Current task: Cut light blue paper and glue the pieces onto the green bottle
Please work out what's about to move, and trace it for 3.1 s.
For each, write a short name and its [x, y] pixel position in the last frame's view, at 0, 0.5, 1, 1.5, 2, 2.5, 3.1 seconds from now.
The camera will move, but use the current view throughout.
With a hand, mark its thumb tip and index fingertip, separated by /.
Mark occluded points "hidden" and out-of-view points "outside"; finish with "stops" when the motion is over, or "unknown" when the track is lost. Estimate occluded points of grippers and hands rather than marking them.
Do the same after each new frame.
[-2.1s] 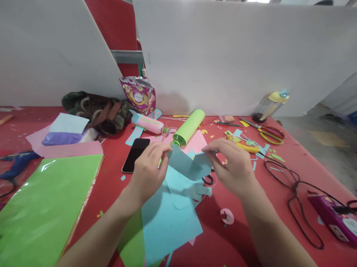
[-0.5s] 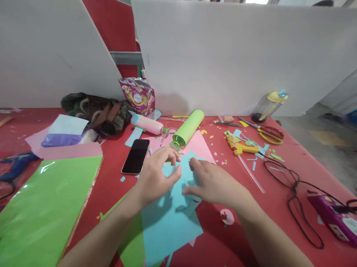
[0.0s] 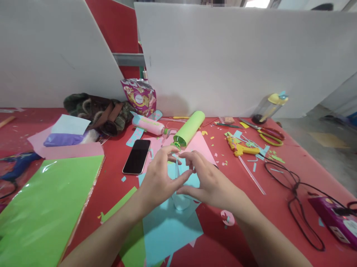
yellow hot glue gun: [237, 148] [237, 148] [237, 148] [237, 148] [237, 147] [235, 149] [236, 161]
light blue paper cutout: [176, 168] [177, 181] [178, 176] [179, 176] [181, 170] [179, 169] [170, 162]
left hand: [189, 169]/[181, 151] [194, 197]/[193, 153] [189, 184]/[191, 157] [189, 183]/[191, 162] [187, 181]/[190, 159] [187, 178]/[187, 157] [180, 170]/[180, 150]
right hand: [179, 186]/[179, 158] [186, 181]/[184, 187] [191, 173]/[188, 177] [190, 173]/[187, 174] [247, 152]/[242, 145] [243, 158]/[239, 150] [223, 173]/[216, 167]

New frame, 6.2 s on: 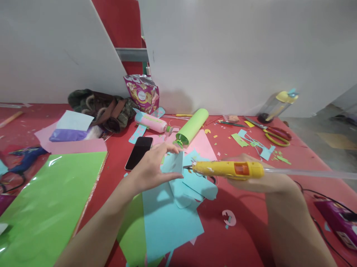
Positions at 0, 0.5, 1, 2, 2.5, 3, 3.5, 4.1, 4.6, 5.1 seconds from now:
yellow hot glue gun: hidden hidden [232, 166] [217, 159] [215, 157] [226, 163] stops
light blue paper cutout: [175, 163] [176, 164] [176, 166] [173, 164] [174, 163] [174, 163] [173, 162] [177, 163] [182, 164] [183, 164]
rounded light blue paper cutout: [202, 187] [202, 187] [202, 187] [202, 187] [202, 187] [202, 187] [193, 181] [197, 162] [194, 163] [193, 164]
left hand: [183, 176]/[178, 153] [183, 176]/[179, 155] [183, 177]/[180, 157] [181, 173]/[178, 154] [180, 173]/[178, 154] [179, 172]/[178, 154] [179, 171]/[177, 152] [184, 175]/[178, 154] [187, 176]/[181, 158] [189, 177]/[180, 161]

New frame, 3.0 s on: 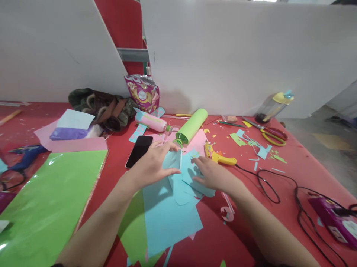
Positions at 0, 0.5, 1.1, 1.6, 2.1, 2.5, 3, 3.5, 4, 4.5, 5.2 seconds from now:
light blue paper cutout: [174, 160] [174, 160] [177, 160] [182, 161] [184, 161] [185, 160] stops
rounded light blue paper cutout: [200, 186] [192, 178] [197, 158] [194, 159] stops
left hand: [180, 169]/[178, 152] [179, 168]/[178, 150] [185, 172]/[178, 152] [187, 172]/[182, 155] [189, 173]/[181, 158] [191, 176]/[181, 160] [192, 177]/[182, 161] stops
right hand: [196, 174]/[193, 165] [190, 177]/[187, 171] [194, 168]/[200, 162] [192, 171]/[198, 163] [192, 172]/[198, 163] [190, 174]/[195, 161] [191, 174]/[195, 163] [190, 173]/[194, 162] [192, 173]/[195, 161] [191, 174]/[193, 160] [190, 174]/[192, 160]

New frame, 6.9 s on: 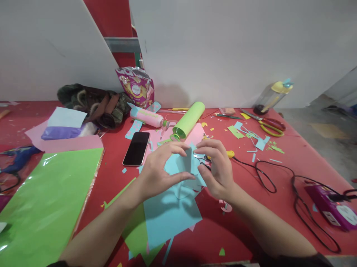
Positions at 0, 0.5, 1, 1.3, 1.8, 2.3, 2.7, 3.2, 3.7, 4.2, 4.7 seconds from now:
light blue paper cutout: [187, 161] [185, 157] [182, 154] [184, 157] [185, 160] [186, 165] [187, 170] [186, 165] stops
rounded light blue paper cutout: [193, 160] [190, 157] [186, 154] [189, 157] [191, 159] [195, 162] [194, 168] [194, 163] stops
left hand: [195, 176]/[187, 158] [192, 171]/[184, 155] [190, 167]/[181, 153] [193, 172]/[184, 157] [196, 173]/[187, 159] [197, 181]/[189, 163] [196, 191]/[190, 165] [194, 175]/[194, 151] stops
right hand: [200, 165]/[195, 153] [197, 171]/[191, 161] [196, 176]/[189, 169] [197, 172]/[190, 164] [198, 169]/[192, 160] [201, 158]/[197, 151] [200, 161]/[196, 156] [194, 163]/[198, 170] [193, 166]/[204, 177] [192, 170]/[204, 180] [191, 176]/[203, 182]

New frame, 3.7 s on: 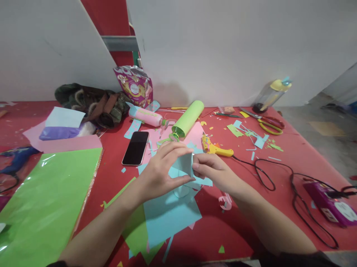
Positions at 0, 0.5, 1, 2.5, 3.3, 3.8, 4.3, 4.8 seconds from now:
light blue paper cutout: [185, 165] [184, 164] [184, 164] [188, 171] [192, 170] [185, 155] [182, 160] [182, 165]
rounded light blue paper cutout: [192, 164] [192, 164] [191, 164] [194, 170] [194, 156] [189, 155] [187, 157] [188, 166]
left hand: [194, 176]/[193, 152] [195, 176]/[193, 152] [194, 174]/[193, 153] [193, 180]/[201, 166] [197, 181]/[202, 161] [190, 161]/[184, 151] [188, 161]/[182, 152] [185, 171]/[188, 163]
right hand: [192, 164]/[203, 175] [191, 169]/[203, 178] [190, 175]/[202, 181] [195, 147]/[194, 150] [190, 154]/[195, 144] [181, 169]/[189, 158] [181, 175]/[181, 154] [216, 156]/[214, 149]

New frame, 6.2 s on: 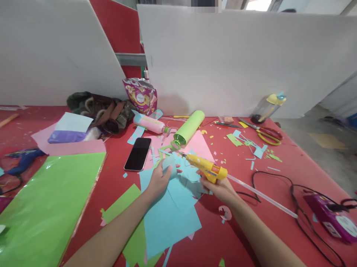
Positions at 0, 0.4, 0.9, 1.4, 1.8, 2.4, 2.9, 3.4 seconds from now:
yellow hot glue gun: [208, 168] [198, 178] [196, 180] [196, 179] [196, 178] [198, 175] [206, 164] [213, 157]
left hand: [174, 164]/[174, 163] [172, 167]/[174, 163] [173, 169]/[177, 167] [174, 169]/[177, 170] [175, 169]/[178, 166] [175, 168]/[179, 168] [175, 165]/[177, 166] [171, 162]/[173, 162]
right hand: [199, 179]/[198, 176] [195, 183]/[201, 187] [195, 183]/[200, 188] [195, 183]/[201, 188] [194, 182]/[201, 188] [197, 179]/[203, 185] [213, 170]/[214, 161] [204, 171]/[201, 167]

